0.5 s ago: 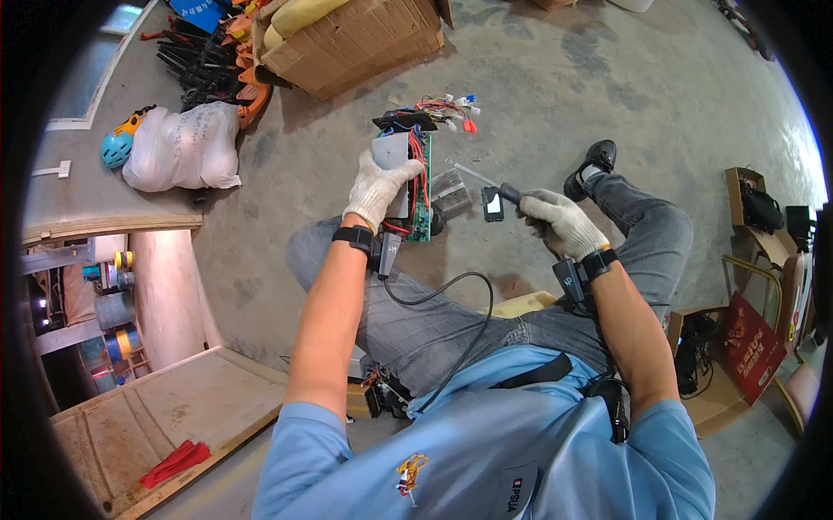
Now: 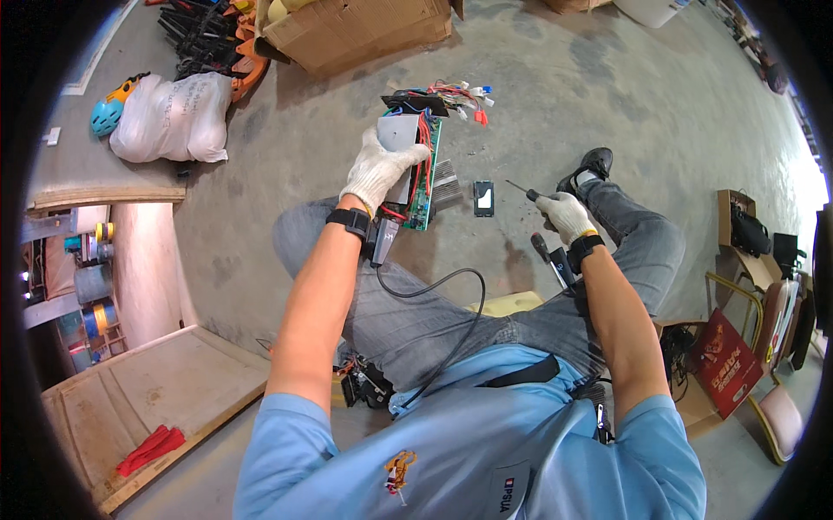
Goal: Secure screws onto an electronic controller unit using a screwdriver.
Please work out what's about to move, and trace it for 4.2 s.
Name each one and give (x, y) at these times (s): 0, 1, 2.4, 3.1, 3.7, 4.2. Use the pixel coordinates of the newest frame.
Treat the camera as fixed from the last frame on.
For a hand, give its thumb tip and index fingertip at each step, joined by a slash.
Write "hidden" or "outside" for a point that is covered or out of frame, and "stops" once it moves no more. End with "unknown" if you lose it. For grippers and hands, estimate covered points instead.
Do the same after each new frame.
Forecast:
black and red screwdriver: (534, 195) (557, 201) hidden (564, 204) (543, 180) (492, 204)
right hand: (534, 200)/(539, 211) (559, 204)/(562, 214) (574, 204)/(575, 209) (577, 173)/(577, 184) (577, 196)/(566, 185) (525, 217)/(519, 208)

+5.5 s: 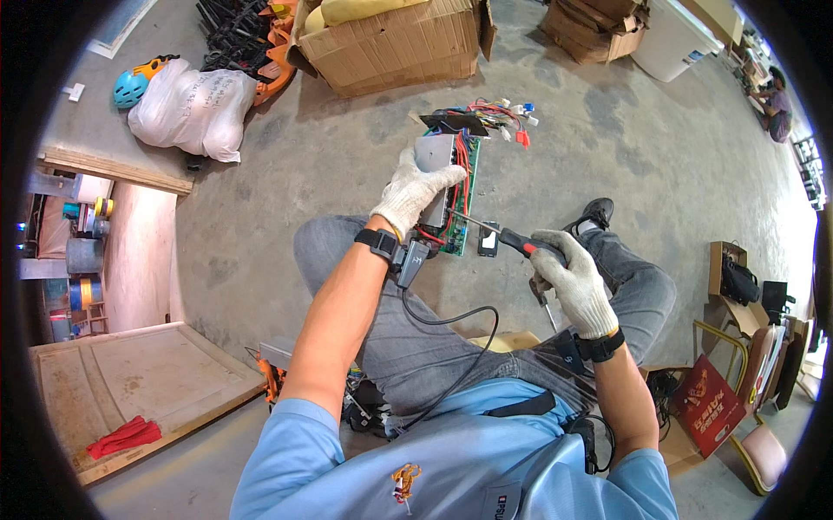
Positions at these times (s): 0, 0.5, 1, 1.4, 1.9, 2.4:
right hand: (537, 256)/(533, 240) (536, 246)/(524, 250) (515, 247)/(506, 245) (518, 253)/(515, 233) (538, 220)/(517, 241) (540, 221)/(529, 219)

